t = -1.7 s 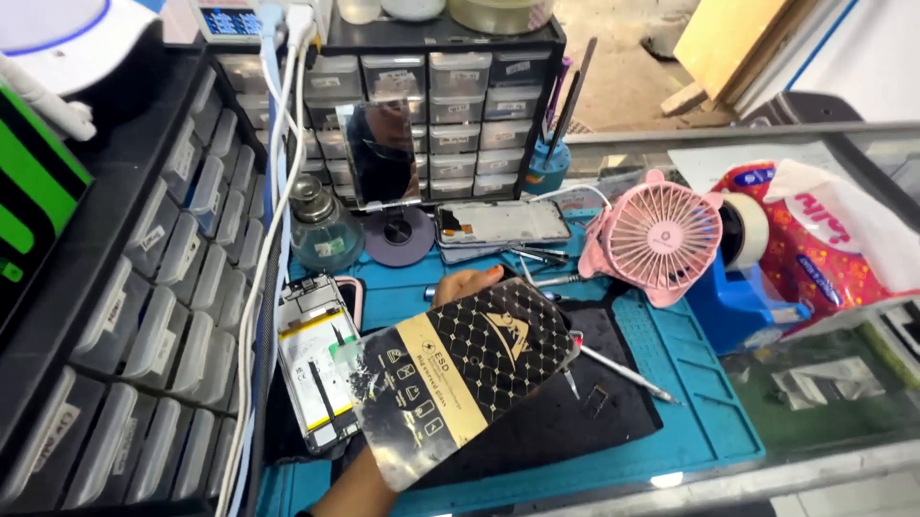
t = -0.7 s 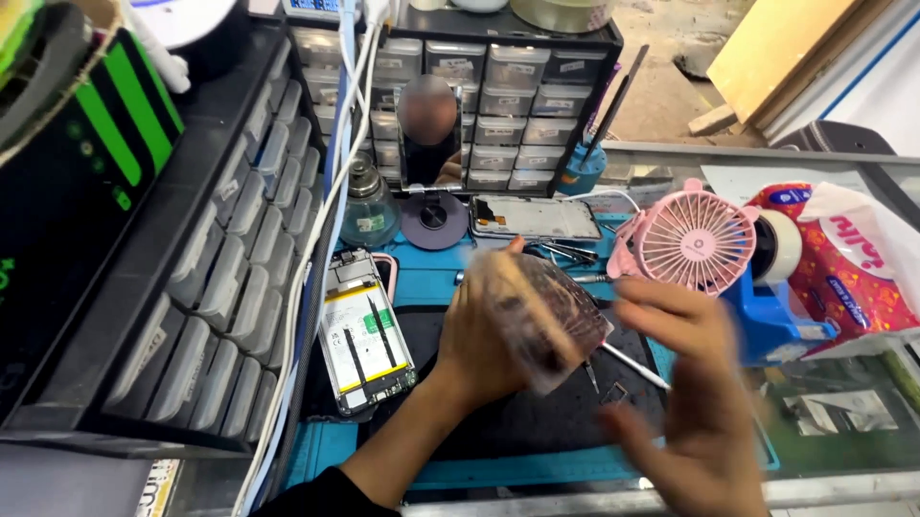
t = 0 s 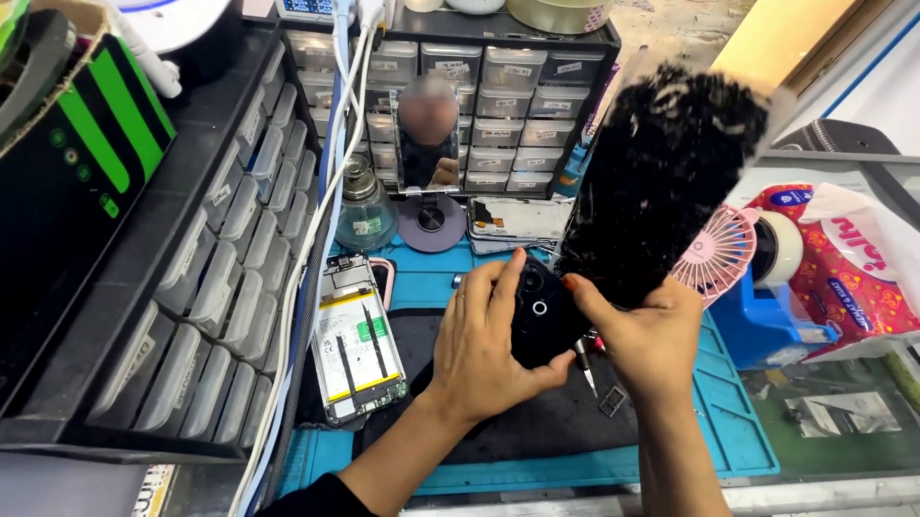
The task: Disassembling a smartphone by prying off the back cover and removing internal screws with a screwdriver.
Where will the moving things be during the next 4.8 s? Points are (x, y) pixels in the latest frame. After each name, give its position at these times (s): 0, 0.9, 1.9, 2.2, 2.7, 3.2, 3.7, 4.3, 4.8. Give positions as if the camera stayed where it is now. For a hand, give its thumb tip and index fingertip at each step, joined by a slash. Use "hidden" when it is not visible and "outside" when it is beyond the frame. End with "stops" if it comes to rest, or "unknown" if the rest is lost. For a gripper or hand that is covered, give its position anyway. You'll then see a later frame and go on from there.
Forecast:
black and gold plastic pry sheet: (668, 184) (675, 195) (654, 198) (659, 195) (656, 187) (679, 169) (593, 164) (694, 198) (737, 248)
black smartphone body with orange battery tab: (535, 319) (548, 321) (544, 326) (543, 328) (541, 327) (544, 327) (543, 330) (532, 319) (521, 302)
dark phone back cover: (535, 322) (548, 324) (545, 329) (543, 331) (541, 329) (544, 330) (543, 332) (532, 322) (518, 305)
left hand: (569, 352)/(520, 255) (575, 346)/(531, 256) (582, 343)/(533, 271) (582, 338)/(532, 278) (580, 343)/(528, 271) (592, 345)/(537, 258) (600, 366)/(488, 240) (577, 330)/(509, 246) (575, 329)/(504, 230)
right hand: (571, 278)/(582, 284) (577, 273)/(592, 289) (565, 278)/(577, 266) (565, 278)/(580, 275) (560, 277)/(576, 277) (572, 283)/(588, 277) (550, 277)/(559, 265) (577, 282)/(576, 293) (594, 283)/(617, 272)

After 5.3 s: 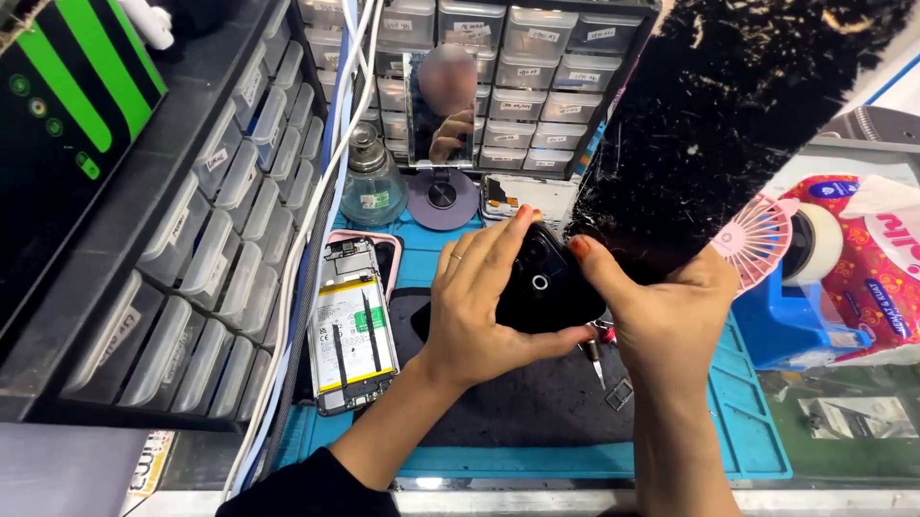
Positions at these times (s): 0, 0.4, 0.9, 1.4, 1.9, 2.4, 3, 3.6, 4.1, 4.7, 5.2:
black and gold plastic pry sheet: (712, 122) (687, 115) (684, 112) (678, 118) (660, 115) (661, 131) (716, 156) (757, 196) (750, 200) (581, 372) (654, 211)
black smartphone body with orange battery tab: (543, 294) (540, 295) (539, 296) (538, 298) (528, 294) (526, 291) (531, 296) (510, 287) (525, 286) (521, 258) (514, 252)
dark phone back cover: (540, 297) (537, 298) (536, 299) (535, 301) (526, 297) (523, 294) (529, 299) (507, 290) (520, 289) (516, 270) (514, 254)
left hand: (594, 331)/(526, 215) (590, 330)/(521, 214) (588, 339)/(534, 228) (588, 333)/(532, 230) (579, 323)/(502, 239) (581, 318)/(498, 242) (578, 322)/(499, 242) (567, 308)/(478, 230) (578, 302)/(517, 251) (562, 277)/(529, 232) (553, 256)/(548, 220)
right hand: (575, 236)/(598, 221) (568, 233)/(586, 215) (566, 237)/(586, 229) (559, 240)/(574, 234) (546, 242)/(561, 242) (553, 247)/(565, 270) (589, 281)/(600, 287) (592, 295)/(608, 301) (594, 288)/(619, 280) (600, 286)/(582, 258) (559, 291)/(564, 276)

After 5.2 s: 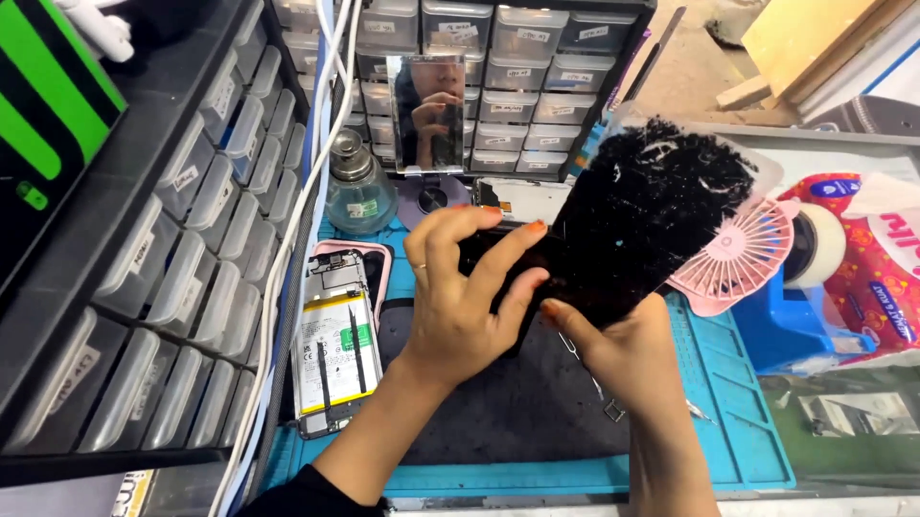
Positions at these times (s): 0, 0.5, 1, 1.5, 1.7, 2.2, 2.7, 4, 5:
black and gold plastic pry sheet: (650, 218) (679, 236) (537, 289) (523, 295) (527, 299) (535, 288) (551, 285) (569, 364) (569, 364)
black smartphone body with orange battery tab: (503, 266) (512, 281) (475, 273) (470, 275) (473, 275) (480, 265) (466, 265) (469, 270) (500, 284)
dark phone back cover: (503, 269) (509, 284) (472, 273) (465, 275) (469, 278) (441, 294) (427, 295) (420, 299) (437, 317)
left hand: (544, 269)/(538, 233) (555, 283)/(523, 228) (520, 248)/(470, 194) (499, 260)/(468, 190) (495, 267)/(479, 190) (459, 267)/(466, 180) (424, 260)/(444, 192) (423, 275)/(449, 174) (425, 278)/(464, 202)
right hand: (553, 302)/(557, 286) (542, 319)/(558, 315) (513, 360)/(528, 342) (515, 362)/(501, 339) (521, 356)/(521, 353) (534, 328)/(528, 314) (547, 321)/(538, 296) (494, 283)/(493, 211) (538, 257)/(538, 254)

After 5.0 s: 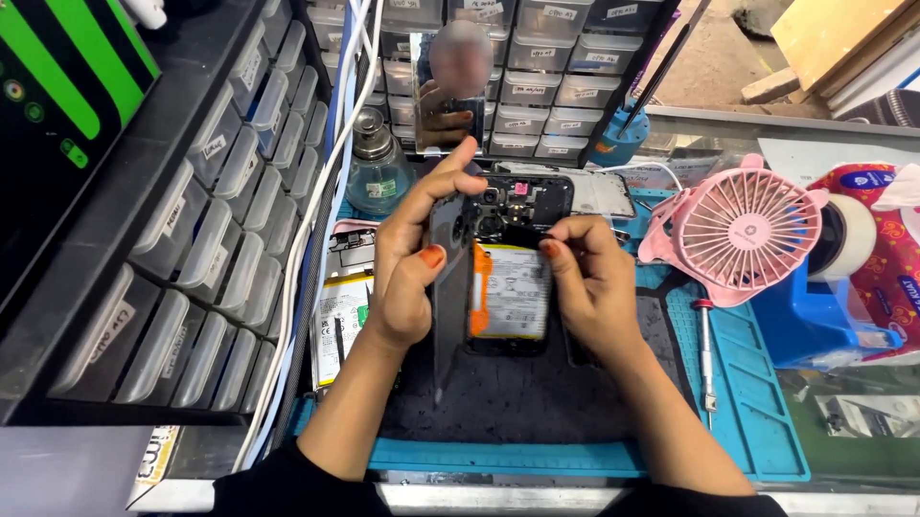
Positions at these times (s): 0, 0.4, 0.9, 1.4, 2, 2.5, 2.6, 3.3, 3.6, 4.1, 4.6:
black smartphone body with orange battery tab: (515, 266) (530, 268) (530, 269) (532, 273) (538, 272) (562, 266) (569, 268) (676, 262) (679, 253) (673, 247) (630, 262)
dark phone back cover: (451, 294) (466, 294) (469, 292) (472, 289) (461, 283) (480, 270) (482, 272) (445, 258) (476, 239) (542, 245) (512, 242)
left hand: (440, 254)/(481, 180) (446, 251)/(489, 171) (449, 249)/(489, 167) (447, 243)/(490, 171) (450, 218)/(465, 212) (483, 229)/(484, 232) (488, 238)/(490, 240) (418, 214)/(413, 227) (438, 222)/(414, 195) (499, 266)/(462, 242) (521, 268)/(521, 223)
right hand: (553, 241)/(553, 238) (571, 231)/(571, 231) (573, 234)/(573, 235) (567, 253)/(572, 258) (572, 249)/(600, 198) (607, 224)/(610, 177) (611, 224)/(610, 176) (719, 216)/(715, 164) (727, 215)/(715, 174) (723, 215)/(724, 174) (679, 234)/(676, 185)

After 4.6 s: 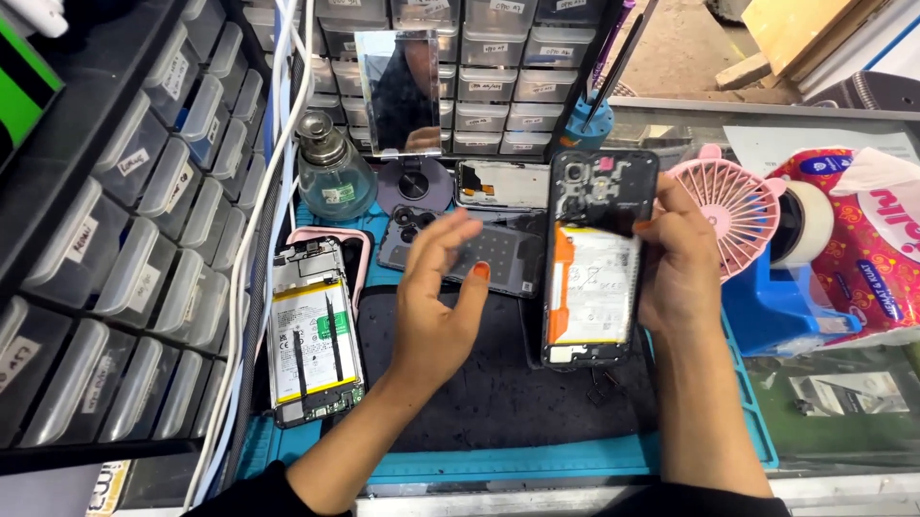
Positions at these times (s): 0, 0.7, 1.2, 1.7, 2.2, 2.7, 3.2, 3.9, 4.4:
black and gold plastic pry sheet: (544, 298) (544, 298) (544, 298) (544, 298) (544, 298) (581, 246) (563, 213) stops
black smartphone body with orange battery tab: (595, 258) (543, 283) (517, 295) (501, 296) (450, 300) (469, 361) (478, 359) (420, 390) (420, 390)
dark phone back cover: (467, 250) (467, 250) (467, 250) (467, 250) (467, 250) (467, 250) (467, 250) (448, 249) (512, 360)
silver screwdriver with red cap: (661, 361) (661, 361) (661, 361) (661, 361) (701, 346) (649, 281) (650, 370) (654, 366) (581, 315)
small SIM card tray: (602, 383) (602, 383) (602, 383) (602, 383) (602, 383) (602, 383) (615, 375) (567, 339) (524, 306)
left hand: (480, 271)/(478, 225) (488, 271)/(501, 250) (507, 277)/(500, 245) (503, 280)/(489, 249) (469, 280)/(469, 194) (492, 340)/(514, 284) (500, 352)/(536, 301) (440, 288)/(464, 239) (517, 295)/(532, 298)
right hand: (640, 229)/(635, 179) (580, 251)/(567, 195) (541, 272)/(537, 222) (810, 274)/(789, 248) (699, 350)/(691, 315) (626, 289)/(641, 252) (624, 376)/(636, 374) (625, 380)/(638, 380) (546, 307)/(560, 303)

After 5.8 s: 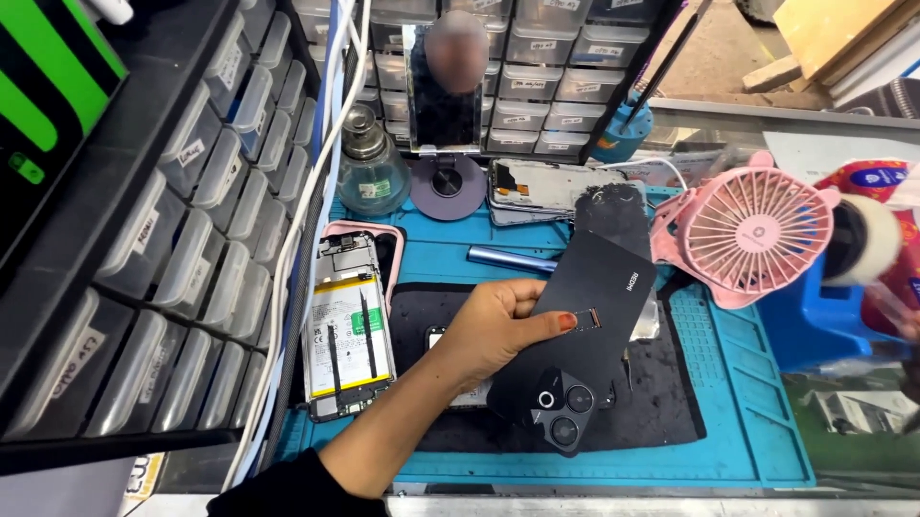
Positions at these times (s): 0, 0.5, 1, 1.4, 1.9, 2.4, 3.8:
dark phone back cover: (574, 337) (570, 329) (571, 323) (569, 321) (568, 323) (572, 322) (565, 306)
silver screwdriver with red cap: hidden hidden hidden (887, 476) (859, 467) (828, 450) (594, 334)
small SIM card tray: (584, 320) (579, 310) (579, 306) (578, 303) (579, 303) (579, 299) (565, 289)
left hand: (572, 318)/(574, 303) (567, 310)/(568, 294) (565, 304)/(571, 288) (564, 303)/(570, 282) (565, 303)/(570, 284) (565, 298)/(572, 283) (548, 287)/(552, 279)

